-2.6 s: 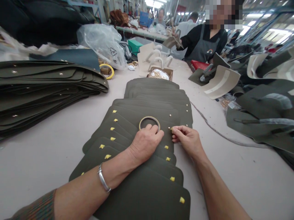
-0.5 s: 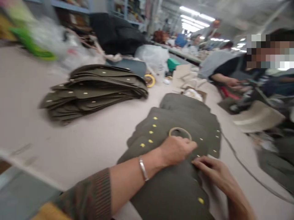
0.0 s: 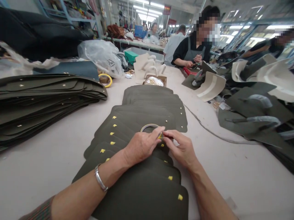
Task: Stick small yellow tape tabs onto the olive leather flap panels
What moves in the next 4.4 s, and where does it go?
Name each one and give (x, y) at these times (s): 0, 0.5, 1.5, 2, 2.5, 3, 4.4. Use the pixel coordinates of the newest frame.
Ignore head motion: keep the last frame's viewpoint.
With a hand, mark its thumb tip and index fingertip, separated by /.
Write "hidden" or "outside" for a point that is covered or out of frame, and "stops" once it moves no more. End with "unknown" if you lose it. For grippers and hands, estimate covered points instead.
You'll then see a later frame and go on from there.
small yellow tape tab: hidden (163, 138) (167, 139) (166, 140) (166, 142) stops
left hand: (159, 140)/(163, 128) (160, 140)/(161, 138) (156, 137)/(156, 137) (156, 137)/(156, 137) (157, 135)/(157, 137) (158, 136)/(162, 134) (155, 137)/(155, 138)
right hand: (166, 138)/(162, 136) (167, 140)/(164, 142) (168, 138)/(169, 141) (168, 137)/(169, 134) (167, 137)/(165, 138) (169, 143)/(166, 144) (168, 126)/(169, 128)

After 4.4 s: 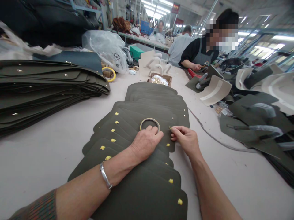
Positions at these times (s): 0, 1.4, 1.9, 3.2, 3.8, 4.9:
small yellow tape tab: (170, 128) hidden (167, 154) stops
small yellow tape tab: hidden hidden hidden (173, 131) (171, 142) hidden
left hand: (158, 137)/(157, 139) (157, 134)/(159, 135) (162, 136)/(168, 125) (160, 131)/(159, 132) (158, 135)/(159, 136) (159, 135)/(161, 136)
right hand: (172, 127)/(171, 129) (167, 141)/(166, 144) (173, 133)/(171, 133) (175, 130)/(173, 132) (173, 142)/(171, 145) (172, 141)/(170, 144)

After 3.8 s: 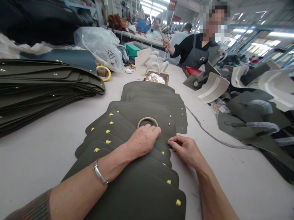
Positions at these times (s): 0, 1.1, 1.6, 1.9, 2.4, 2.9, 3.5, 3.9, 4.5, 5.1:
thin roll of yellow tape: (147, 126) (149, 126) (152, 129) (154, 129) (154, 128) (150, 126) (149, 127) (149, 127) (155, 127) (155, 128)
small yellow tape tab: (168, 142) hidden (168, 149) (168, 149) (168, 149) (168, 149) (168, 149) (168, 149) hidden hidden
small yellow tape tab: hidden hidden hidden hidden (167, 133) (170, 130) (170, 131) (168, 131) (169, 142) (169, 142)
left hand: (155, 135)/(157, 136) (156, 135)/(158, 136) (161, 136)/(169, 128) (163, 138)/(168, 127) (164, 136)/(162, 139) (157, 136)/(158, 138) (157, 137)/(157, 138) (159, 137)/(158, 138) (163, 136)/(170, 125) (164, 137)/(164, 137)
right hand: (170, 142)/(169, 145) (169, 141)/(168, 144) (171, 139)/(168, 138) (170, 137)/(164, 137) (169, 136)/(167, 138) (172, 130)/(171, 132) (173, 132)/(173, 132) (170, 132)/(168, 133) (173, 136)/(170, 133) (172, 138)/(168, 139)

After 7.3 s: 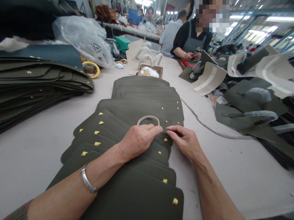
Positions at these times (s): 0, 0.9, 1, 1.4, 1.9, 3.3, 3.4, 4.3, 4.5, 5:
thin roll of yellow tape: (148, 124) (147, 124) (150, 126) (144, 123) (144, 123) (144, 121) (144, 121) (144, 122) (143, 121) (139, 114)
small yellow tape tab: hidden (162, 132) (163, 130) (166, 122) (165, 125) (166, 122) (166, 121) (165, 122) (164, 121) hidden
left hand: (156, 133)/(160, 131) (157, 135)/(155, 138) (159, 136)/(157, 140) (152, 134)/(152, 135) (152, 134)/(153, 135) (153, 134)/(155, 131) (153, 134)/(155, 131) (152, 133)/(154, 132) (153, 131)/(154, 131) (148, 125)/(150, 125)
right hand: (169, 133)/(166, 133) (163, 134)/(162, 135) (164, 130)/(164, 132) (166, 122)/(167, 125) (166, 124)/(167, 128) (166, 120)/(167, 124) (166, 120)/(167, 124) (165, 122)/(165, 123) (166, 123)/(164, 123) (163, 136)/(163, 138)

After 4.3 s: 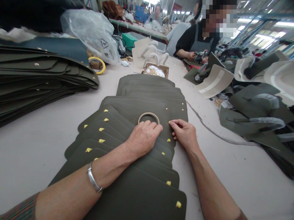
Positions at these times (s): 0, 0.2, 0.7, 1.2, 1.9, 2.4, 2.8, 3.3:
thin roll of yellow tape: (148, 121) (148, 121) (145, 113) (140, 119) (148, 123) (151, 123) (150, 123) (147, 121)
left hand: (157, 133)/(158, 132) (158, 132)/(158, 131) (153, 125)/(154, 125) (150, 129)/(150, 130) (157, 132)/(162, 122) (160, 134)/(163, 127) (160, 132)/(157, 136) (157, 132)/(155, 133)
right hand: (170, 122)/(169, 124) (170, 123)/(168, 124) (168, 136)/(167, 139) (170, 130)/(166, 128) (165, 134)/(160, 133) (166, 133)/(161, 134) (167, 133)/(164, 134) (169, 133)/(168, 136)

